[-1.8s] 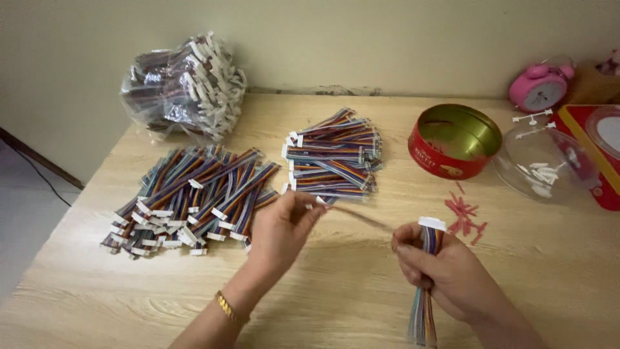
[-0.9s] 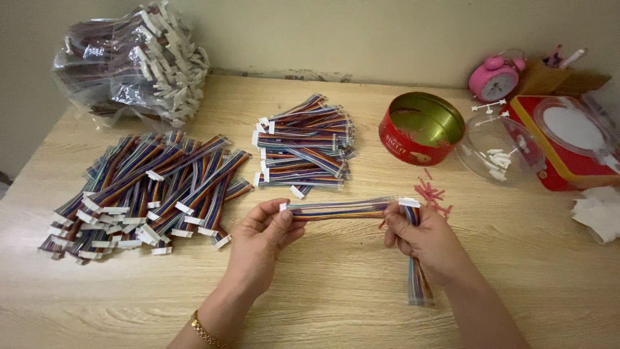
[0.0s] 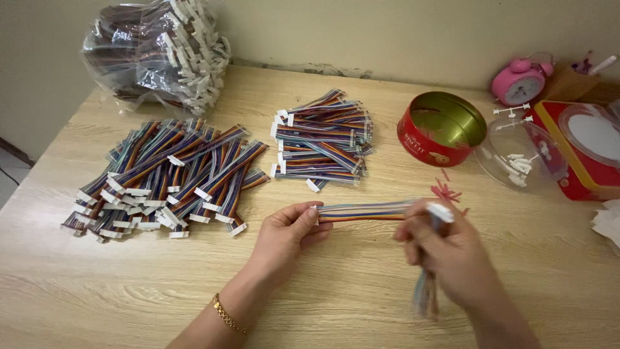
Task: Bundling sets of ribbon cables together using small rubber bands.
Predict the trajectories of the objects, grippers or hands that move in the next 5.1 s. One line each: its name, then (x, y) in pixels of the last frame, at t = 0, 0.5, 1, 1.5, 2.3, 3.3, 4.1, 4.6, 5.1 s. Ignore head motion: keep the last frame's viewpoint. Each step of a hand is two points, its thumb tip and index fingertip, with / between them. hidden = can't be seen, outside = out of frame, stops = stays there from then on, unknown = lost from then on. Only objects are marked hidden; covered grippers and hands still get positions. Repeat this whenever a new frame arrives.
rainbow ribbon cable bunch with white connectors: (430, 257) (377, 255) (372, 231) (371, 236) (359, 234) (360, 241) (360, 245) (357, 253) (361, 247)
rainbow ribbon cable with white connector: (366, 210) (375, 218) (375, 218) (368, 223) (370, 217) (371, 216) (372, 218) (371, 225) (369, 222)
small red strip: (365, 225) (342, 226) (331, 217) hidden hidden hidden hidden hidden hidden
left hand: (312, 210)/(322, 206) (313, 214)/(319, 209) (314, 216)/(314, 206) (319, 218)/(319, 209) (317, 218)/(320, 209) (319, 226)/(320, 212) (317, 228)/(318, 213) (314, 231)/(306, 214) (314, 224)/(301, 210)
right hand: (414, 219)/(406, 217) (344, 236)/(340, 214) (338, 239)/(331, 203) (346, 244)/(326, 207) (332, 242)/(325, 207) (332, 252)/(321, 215) (329, 255)/(323, 218) (334, 246)/(318, 224) (333, 243)/(317, 215)

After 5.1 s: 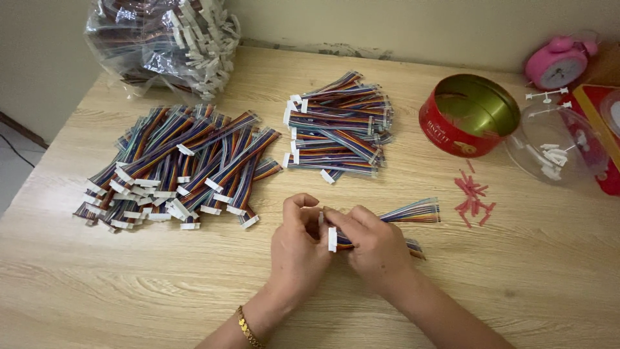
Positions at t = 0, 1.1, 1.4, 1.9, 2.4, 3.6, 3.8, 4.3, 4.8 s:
rainbow ribbon cable bunch with white connectors: (374, 242) (375, 240) (374, 241) (377, 239) (378, 239) (386, 235) (385, 235) (397, 232) (406, 233)
left hand: (324, 217)/(310, 202) (325, 218)/(310, 208) (325, 220)/(313, 211) (324, 219)/(314, 210) (326, 220)/(317, 213) (335, 216)/(339, 210) (334, 213)/(338, 205) (326, 213)/(330, 203) (343, 236)/(348, 225)
right hand: (344, 237)/(327, 208) (341, 245)/(326, 212) (342, 243)/(326, 215) (345, 241)/(331, 213) (346, 247)/(330, 209) (349, 241)/(335, 204) (343, 240)/(332, 203) (351, 229)/(363, 232) (357, 240)/(369, 236)

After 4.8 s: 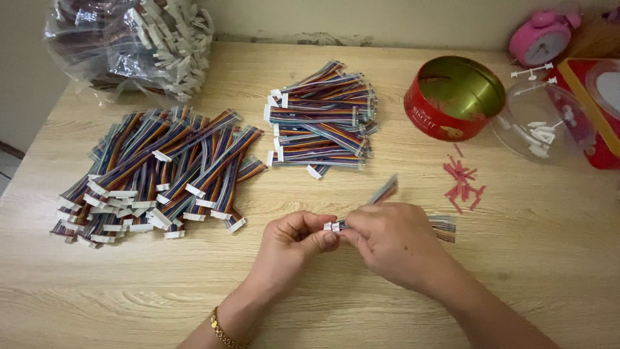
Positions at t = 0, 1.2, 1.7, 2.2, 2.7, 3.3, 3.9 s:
rainbow ribbon cable bunch with white connectors: (392, 227) (478, 199) (489, 172) (474, 142) (486, 182) (406, 261) (428, 247)
rainbow ribbon cable with white connector: (366, 207) (359, 291) stops
rainbow ribbon cable with white connector: hidden hidden (326, 114) (334, 210) (368, 228) (342, 219) (348, 199)
left hand: (330, 233)/(334, 221) (254, 160)/(252, 142) (282, 111)/(265, 107) (282, 207)/(282, 199) (303, 208)/(298, 202) (322, 229)/(315, 221) (300, 202)/(299, 185)
right hand: (343, 237)/(356, 232) (450, 203)/(452, 172) (470, 173)/(476, 172) (450, 146)/(468, 151) (453, 158)/(454, 152) (372, 241)/(365, 222) (401, 225)/(393, 199)

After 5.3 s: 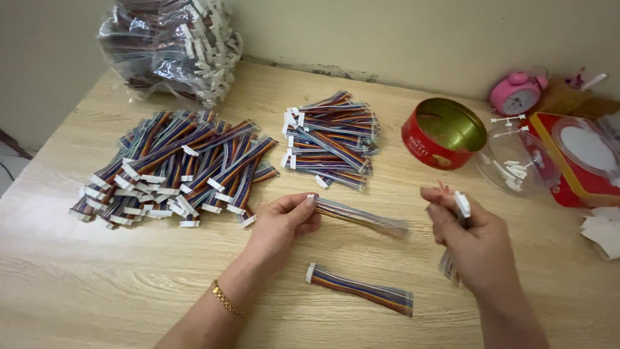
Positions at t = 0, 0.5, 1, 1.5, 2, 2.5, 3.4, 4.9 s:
rainbow ribbon cable bunch with white connectors: (457, 238) (406, 231) (351, 227) (356, 228) (359, 221) (349, 229) (359, 226) (375, 230)
rainbow ribbon cable with white connector: (358, 215) (349, 206) (377, 212) (378, 218) (378, 212) (371, 211) (367, 214) (367, 219)
left hand: (309, 200)/(316, 199) (303, 199)/(310, 199) (320, 210)/(326, 204) (322, 213)/(325, 206) (322, 216)/(331, 207) (326, 222)/(328, 211) (324, 221)/(322, 201) (322, 223)/(319, 204)
right hand: (435, 209)/(426, 198) (375, 225)/(377, 195) (345, 233)/(327, 198) (331, 234)/(327, 205) (334, 229)/(333, 209) (328, 238)/(323, 215) (340, 239)/(335, 215) (349, 229)/(345, 216)

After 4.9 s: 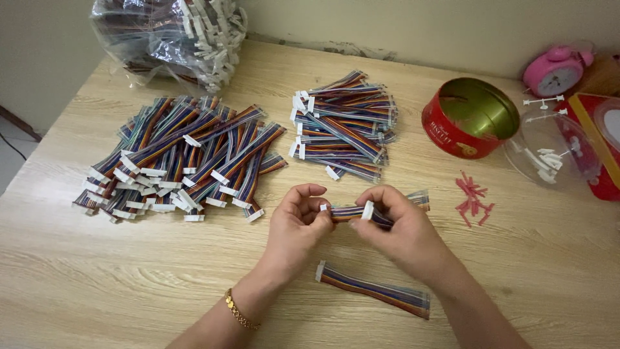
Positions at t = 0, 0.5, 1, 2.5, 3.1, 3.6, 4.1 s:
rainbow ribbon cable bunch with white connectors: (385, 221) (387, 242) (391, 239) (387, 239) (387, 240) (389, 239) (400, 236)
rainbow ribbon cable with white connector: (376, 207) (385, 209) (389, 209) (382, 213) (377, 212) (376, 212) (384, 211)
left hand: (327, 212)/(324, 192) (326, 213)/(320, 193) (330, 215)/(325, 191) (330, 216)/(318, 202) (329, 217)/(319, 203) (330, 216)/(319, 201) (330, 211)/(338, 201)
right hand: (356, 220)/(352, 206) (341, 231)/(339, 203) (342, 236)/(340, 204) (344, 247)/(330, 213) (345, 236)/(330, 211) (344, 240)/(331, 205) (340, 224)/(339, 201)

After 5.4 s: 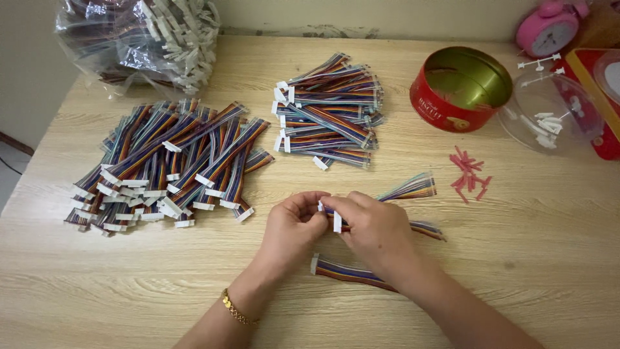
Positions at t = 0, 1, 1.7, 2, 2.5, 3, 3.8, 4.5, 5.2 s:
rainbow ribbon cable bunch with white connectors: (387, 225) (385, 217) (505, 162) (492, 151) (482, 151) (516, 174) (440, 200) (365, 200) (364, 209)
rainbow ribbon cable with white connector: (380, 198) (375, 182) (347, 219) stops
rainbow ribbon cable with white connector: hidden hidden hidden hidden (338, 115) (337, 125) (361, 176) (336, 200) (339, 207)
left hand: (325, 214)/(330, 199) (315, 198)/(323, 184) (295, 162)/(297, 150) (293, 118)/(298, 94) (291, 110)/(292, 99) (296, 128)/(295, 127) (318, 180)/(321, 169) (320, 186)/(327, 190) (328, 199)/(333, 202)
right hand: (339, 233)/(323, 197) (367, 215)/(358, 203) (479, 159)/(490, 167) (465, 150)/(479, 151) (454, 154)/(468, 158) (475, 143)/(473, 141) (407, 165)/(408, 172) (333, 199)/(325, 178) (343, 218)/(325, 185)

